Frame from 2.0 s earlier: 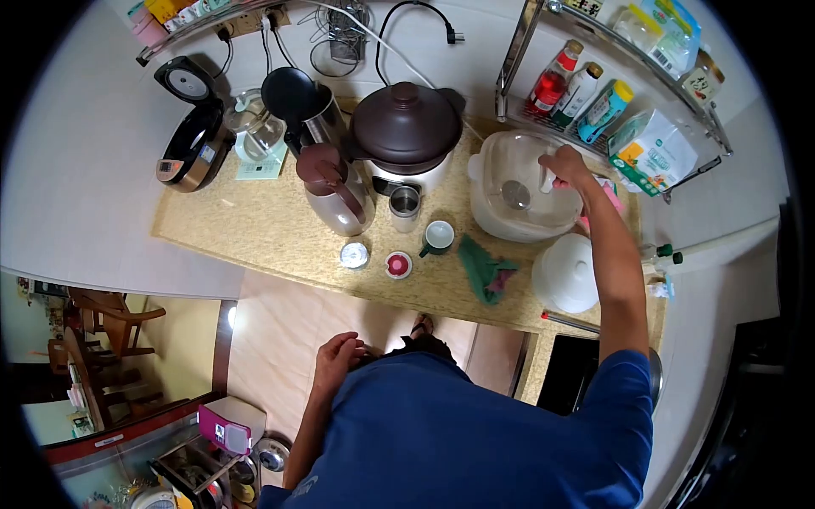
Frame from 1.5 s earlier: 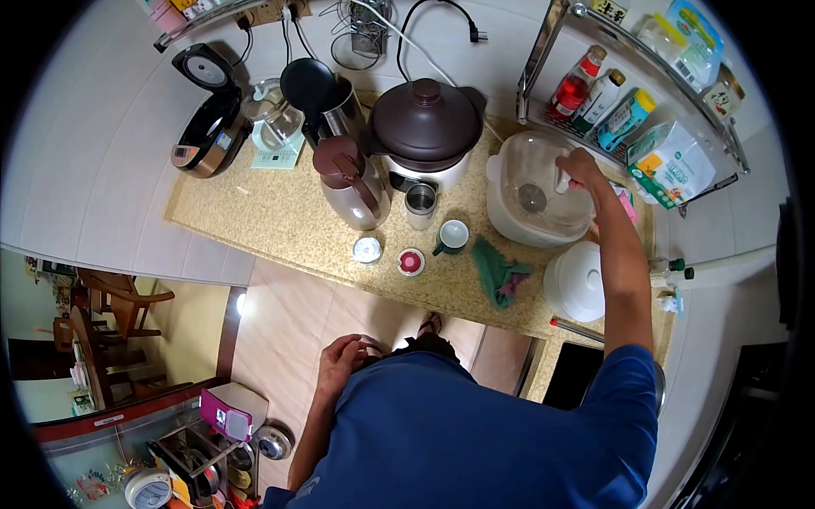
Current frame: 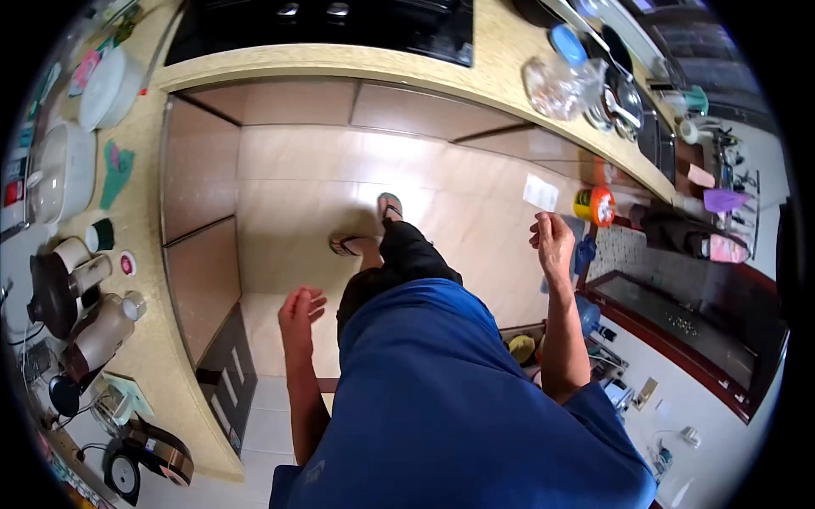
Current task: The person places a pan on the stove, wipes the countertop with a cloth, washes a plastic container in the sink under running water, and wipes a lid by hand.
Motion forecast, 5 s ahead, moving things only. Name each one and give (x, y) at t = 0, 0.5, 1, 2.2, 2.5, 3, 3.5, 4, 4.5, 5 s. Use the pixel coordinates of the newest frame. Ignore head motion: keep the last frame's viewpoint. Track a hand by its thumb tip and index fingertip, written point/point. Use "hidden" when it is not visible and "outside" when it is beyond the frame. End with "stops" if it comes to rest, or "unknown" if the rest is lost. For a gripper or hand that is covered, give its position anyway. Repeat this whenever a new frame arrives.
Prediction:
left hand: (305, 293)/(311, 287) (446, 298)/(442, 292) (581, 255)/(577, 251) (607, 254)/(601, 249) (580, 287)/(573, 282) (509, 266)/(502, 260) (409, 260)/(405, 253) (276, 359)/(278, 349) (263, 391)/(265, 381) (216, 379)/(214, 368)
right hand: (544, 213)/(537, 218) (608, 260)/(602, 261) (637, 259)/(633, 258) (645, 152)/(642, 151) (620, 174)/(615, 171) (539, 123)/(533, 122) (423, 72)/(418, 72) (328, 185)/(326, 182) (266, 196)/(264, 192) (325, 196)/(324, 192)

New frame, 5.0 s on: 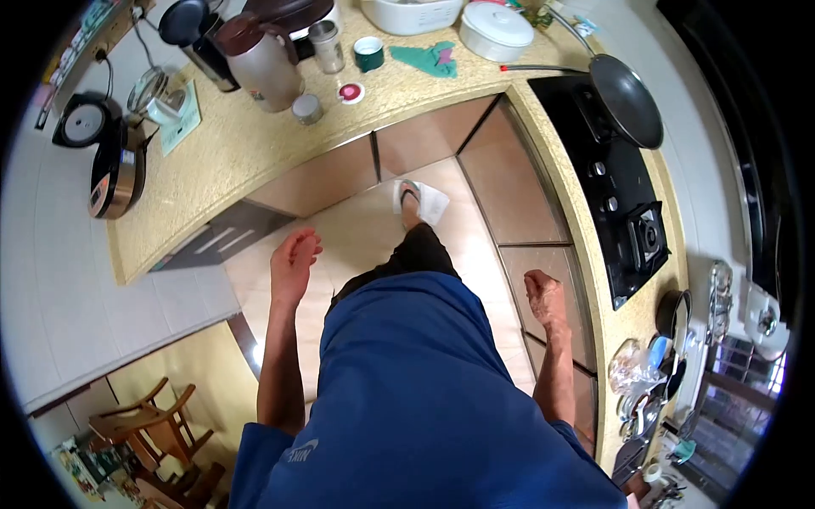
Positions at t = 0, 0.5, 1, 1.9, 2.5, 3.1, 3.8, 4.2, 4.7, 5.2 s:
left hand: (311, 241)/(315, 233) (371, 274)/(374, 269) (414, 228)/(414, 229) (446, 78)/(445, 87) (506, 114)/(502, 121) (583, 241)/(575, 242) (611, 344)/(604, 343) (596, 418)/(590, 414) (590, 461)/(585, 457) (620, 468)/(615, 467)
right hand: (530, 280)/(529, 277) (563, 300)/(561, 298) (550, 331)/(549, 332) (574, 177)/(572, 180) (576, 237)/(574, 239) (518, 368)/(514, 368) (529, 428)/(523, 428) (496, 468)/(493, 466) (510, 504)/(508, 502) (571, 507)/(569, 506)

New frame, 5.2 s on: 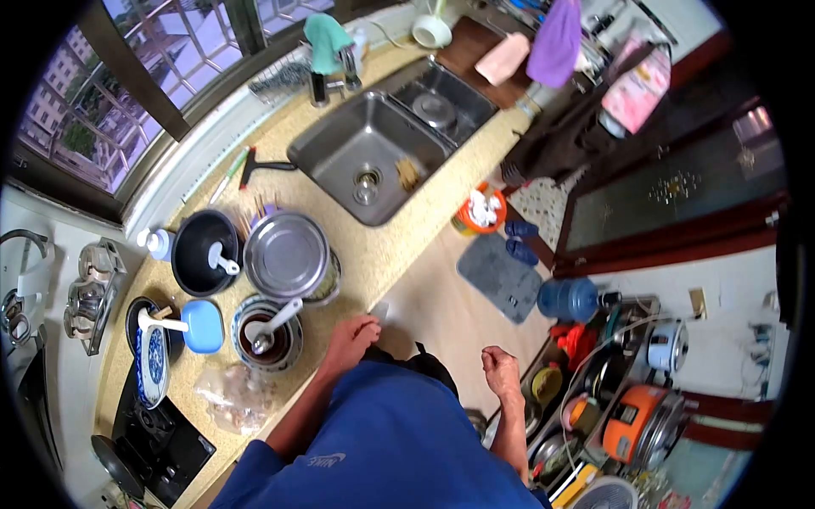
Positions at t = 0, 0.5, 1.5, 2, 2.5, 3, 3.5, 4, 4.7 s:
green and purple cloth: (326, 41) (326, 41) (348, 324) outside outside outside outside outside outside
left hand: (373, 328)/(378, 326) (365, 271)/(372, 270) (319, 325)/(328, 314) outside outside outside outside outside outside
right hand: (485, 356)/(484, 354) (408, 85)/(400, 86) (347, 318)/(346, 314) (336, 501)/(330, 500) outside outside outside outside outside

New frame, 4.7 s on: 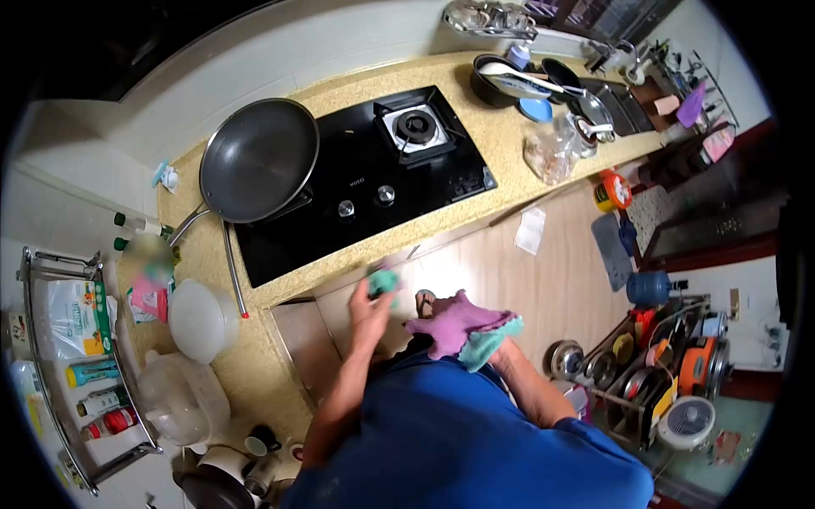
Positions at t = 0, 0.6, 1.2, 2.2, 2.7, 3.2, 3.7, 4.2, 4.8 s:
green and purple cloth: (382, 282) (498, 159) stops
green and purple cloth: (465, 328) (525, 252) (257, 343) (249, 410) (245, 417) (265, 423) (248, 371) (254, 363) (222, 285)
dark green mug with white interior: (261, 440) (261, 440) (261, 440) (261, 440) (259, 449) (280, 468) (257, 441) stops
left hand: (389, 290)/(384, 274) (465, 253)/(460, 251) (354, 427)/(358, 421) (277, 452)/(277, 453) (271, 449)/(275, 448) (291, 470)/(296, 469) (268, 445)/(272, 443) (271, 447)/(270, 446) (228, 396)/(229, 391)
right hand: (434, 351)/(423, 328) (504, 272)/(495, 249) (268, 353)/(252, 347) (259, 421)/(243, 424) (255, 428)/(240, 432) (285, 437)/(266, 440) (262, 385)/(242, 380) (261, 373)/(246, 372) (221, 263)/(212, 266)

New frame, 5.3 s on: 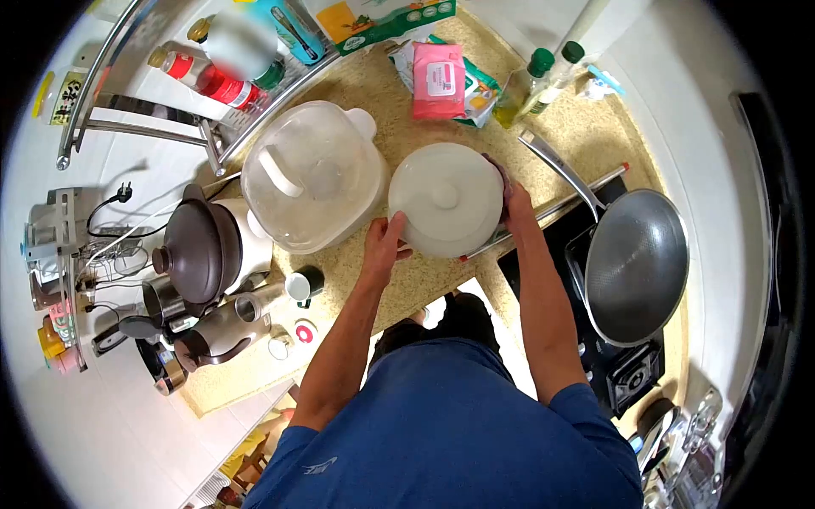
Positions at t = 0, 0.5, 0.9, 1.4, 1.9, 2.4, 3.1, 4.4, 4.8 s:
green and purple cloth: (500, 185) (495, 175) (496, 174) (490, 165) hidden hidden hidden (460, 292) (439, 254)
round white lidded container: (446, 200) (443, 201) (443, 201) (447, 205) (452, 217) (450, 225) (427, 242) (396, 296) (391, 292)
left hand: (398, 214)/(399, 219) (398, 211)/(402, 209) (395, 209)/(403, 209) (399, 214)/(403, 211) (401, 219)/(402, 208) (410, 233)/(407, 213) (386, 251)/(391, 233) (353, 303)/(370, 280) (347, 299)/(363, 277)
right hand: (503, 169)/(487, 163) (497, 167)/(481, 162) (496, 160)/(478, 157) (487, 162)/(473, 158) (491, 185)/(474, 182) (500, 186)/(479, 186) (471, 202)/(456, 204) (446, 276)/(437, 266) (448, 260)/(432, 245)

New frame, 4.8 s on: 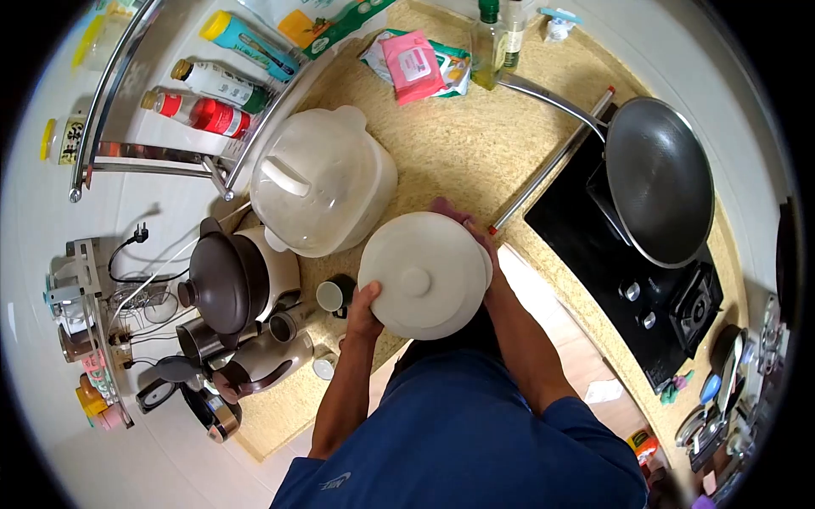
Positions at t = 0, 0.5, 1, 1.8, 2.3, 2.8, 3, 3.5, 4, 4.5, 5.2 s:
green and purple cloth: (461, 223) (478, 293) (466, 291) (465, 322) (464, 339) (460, 338) hidden hidden hidden (471, 341) (478, 336)
round white lidded container: (423, 275) (413, 267) (408, 264) (431, 291) (433, 293) (434, 290) (433, 293) (414, 312) (414, 317) (414, 314) (422, 309)
left hand: (375, 285)/(390, 265) (368, 281)/(380, 261) (367, 284)/(378, 266) (389, 303)/(402, 283) (392, 295)/(409, 278) (394, 308)/(408, 288) (393, 323)/(397, 297) (401, 358)/(392, 341) (406, 370)/(397, 355) (413, 357)/(407, 341) (394, 352)/(403, 331)
right hand: (471, 225)/(452, 217) (460, 222)/(438, 236) (461, 233)/(443, 239) (493, 276)/(476, 270) (491, 291)/(469, 281) (490, 284)/(473, 275) (487, 272)/(467, 271) (437, 262)/(433, 271) (428, 262)/(432, 270) (458, 284)/(439, 290) (463, 278)/(444, 282)

